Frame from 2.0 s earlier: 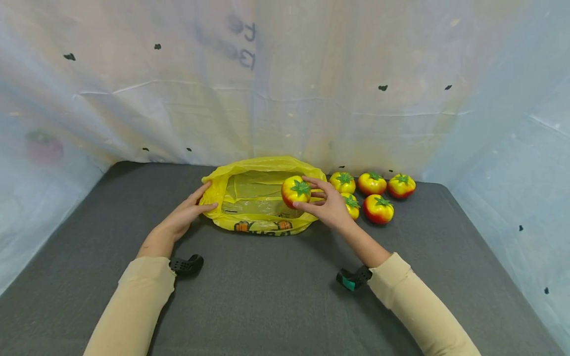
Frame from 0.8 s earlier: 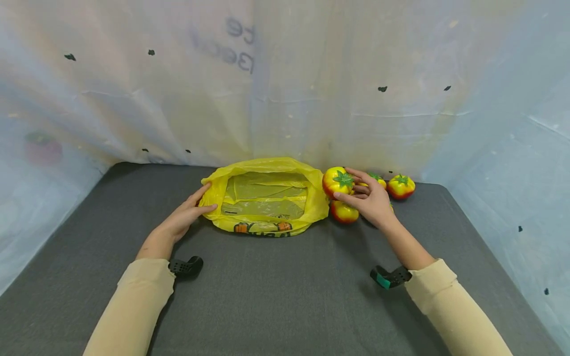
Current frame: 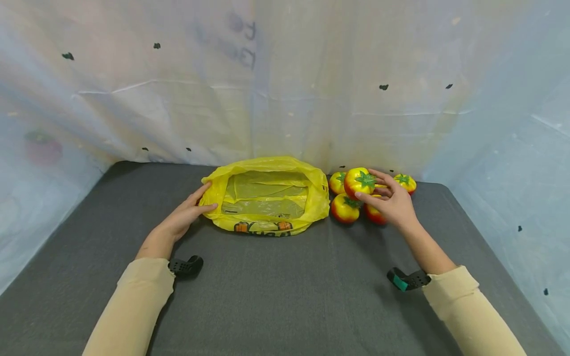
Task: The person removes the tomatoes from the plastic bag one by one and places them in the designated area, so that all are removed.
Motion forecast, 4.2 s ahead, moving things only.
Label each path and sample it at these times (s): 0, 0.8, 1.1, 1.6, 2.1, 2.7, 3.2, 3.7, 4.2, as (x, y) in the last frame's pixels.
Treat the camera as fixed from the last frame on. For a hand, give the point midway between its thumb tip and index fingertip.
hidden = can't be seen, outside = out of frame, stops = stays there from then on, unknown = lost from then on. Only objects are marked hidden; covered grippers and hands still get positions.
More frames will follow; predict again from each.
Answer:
red and yellow tomato: (359, 183) (379, 181) (388, 183) (398, 186) (404, 190) (409, 200) (410, 208) stops
right hand: (361, 181) (382, 179) (391, 180) (401, 183) (407, 187) (412, 197) (412, 204) (416, 205) (417, 201)

